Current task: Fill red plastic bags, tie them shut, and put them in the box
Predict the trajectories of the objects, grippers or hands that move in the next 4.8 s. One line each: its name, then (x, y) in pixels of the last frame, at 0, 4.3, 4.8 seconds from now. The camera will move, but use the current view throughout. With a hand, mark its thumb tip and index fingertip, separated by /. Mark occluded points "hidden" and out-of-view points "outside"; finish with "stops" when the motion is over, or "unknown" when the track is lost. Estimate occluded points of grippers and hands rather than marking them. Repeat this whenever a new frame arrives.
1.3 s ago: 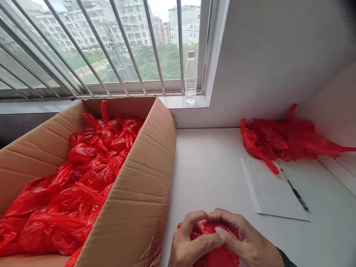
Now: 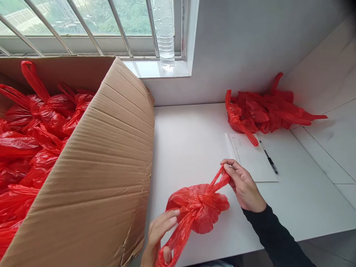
filled red plastic bag: (237, 119) (219, 112) (182, 166)
right hand: (225, 164)/(221, 165) (228, 116)/(224, 113) (195, 145)/(191, 145)

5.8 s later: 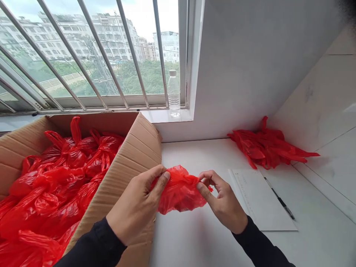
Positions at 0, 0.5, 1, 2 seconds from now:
filled red plastic bag: (181, 191) (188, 186) (188, 187) (198, 200)
left hand: (174, 173)/(164, 189) (174, 185)/(174, 181) (175, 181)/(177, 181) (171, 224)/(178, 236)
right hand: (200, 182)/(199, 182) (213, 178)/(213, 182) (212, 182)/(209, 182) (220, 187)/(218, 196)

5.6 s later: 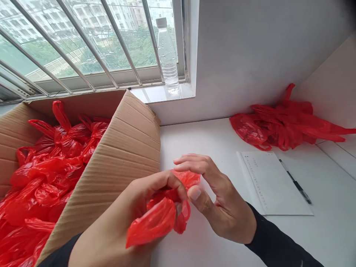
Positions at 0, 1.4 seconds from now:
filled red plastic bag: (174, 199) (196, 172)
left hand: (182, 216)/(185, 206) (165, 180)/(178, 187)
right hand: (186, 194)/(176, 173) (204, 145)/(200, 144)

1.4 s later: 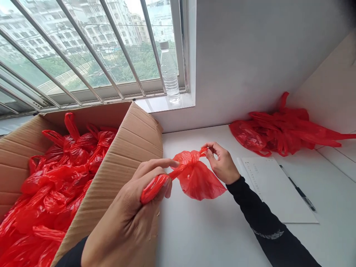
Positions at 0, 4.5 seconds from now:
filled red plastic bag: (197, 178) (69, 183)
left hand: (170, 185)/(181, 191) (68, 195)/(71, 166)

